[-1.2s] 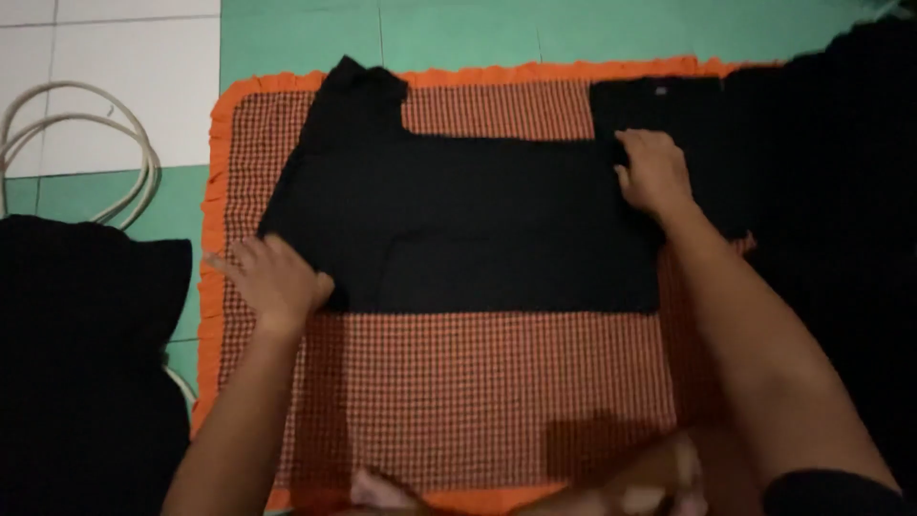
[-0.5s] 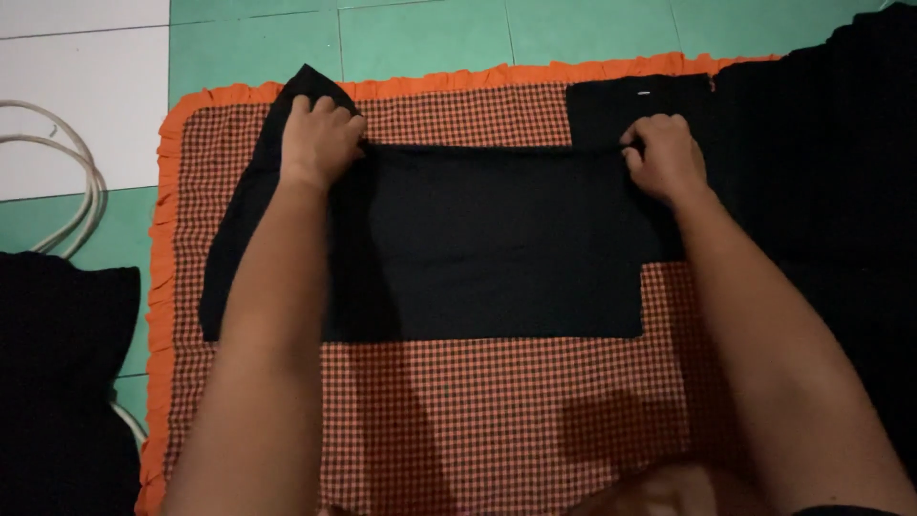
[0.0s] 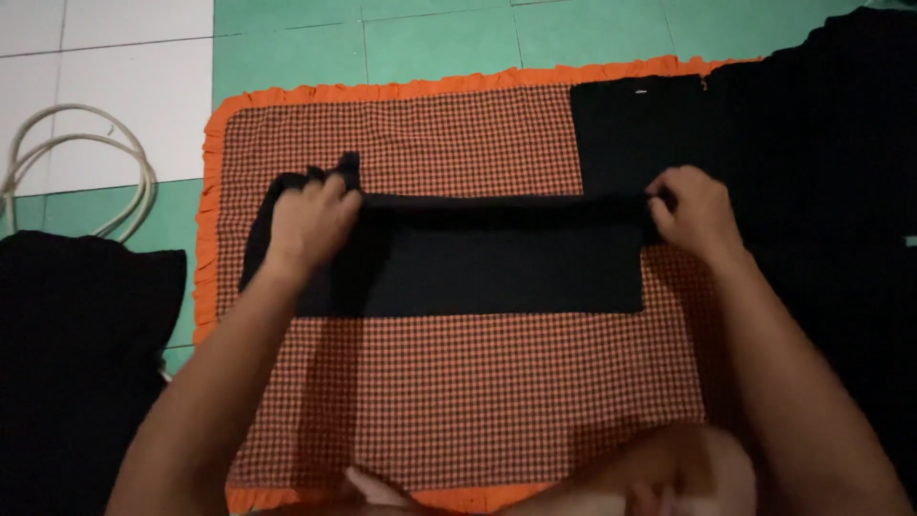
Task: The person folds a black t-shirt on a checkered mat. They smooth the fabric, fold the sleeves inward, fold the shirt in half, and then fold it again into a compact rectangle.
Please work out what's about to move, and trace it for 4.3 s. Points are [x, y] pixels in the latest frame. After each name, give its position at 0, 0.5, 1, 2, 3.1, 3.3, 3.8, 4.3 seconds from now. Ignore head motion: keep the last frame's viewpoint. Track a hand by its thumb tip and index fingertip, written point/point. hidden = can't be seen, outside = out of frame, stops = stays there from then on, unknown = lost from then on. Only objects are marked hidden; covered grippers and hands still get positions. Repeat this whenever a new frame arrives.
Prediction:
black t-shirt: [444, 255] [452, 263] [438, 266] [419, 270] [411, 269] [407, 272] [404, 278] [414, 270]
left hand: [351, 206]/[347, 204] [364, 297]/[362, 270] [281, 269]/[262, 236] [280, 283]/[272, 244] [278, 240]/[267, 208] [264, 277]/[255, 264] [260, 330]/[236, 307] [294, 338]/[270, 332]
right hand: [653, 203]/[654, 193] [632, 277]/[632, 260] [505, 274]/[510, 256] [291, 313]/[280, 305] [289, 342]/[301, 334] [292, 353]/[312, 346] [331, 348]/[334, 327] [345, 329]/[342, 313]

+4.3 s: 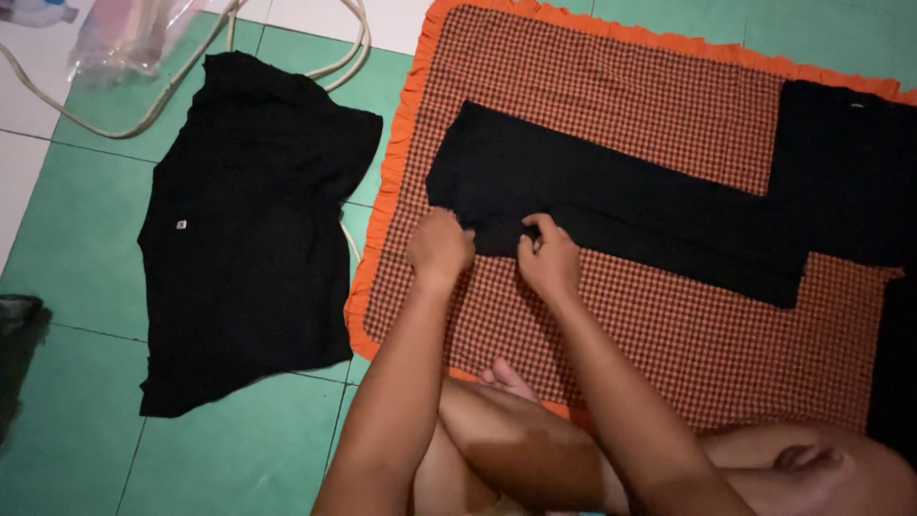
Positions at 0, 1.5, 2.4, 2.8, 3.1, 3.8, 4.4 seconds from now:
left hand: [470, 235]/[444, 223] [456, 205]/[435, 175] [440, 222]/[407, 185] [445, 223]/[407, 182] [433, 205]/[434, 187] [459, 134]/[460, 118] [460, 123]/[467, 108]
right hand: [525, 241]/[525, 226] [450, 197]/[462, 119] [452, 192]/[470, 120] [453, 193]/[466, 116] [459, 172]/[475, 126] [489, 251]/[487, 244] [490, 258]/[493, 255]

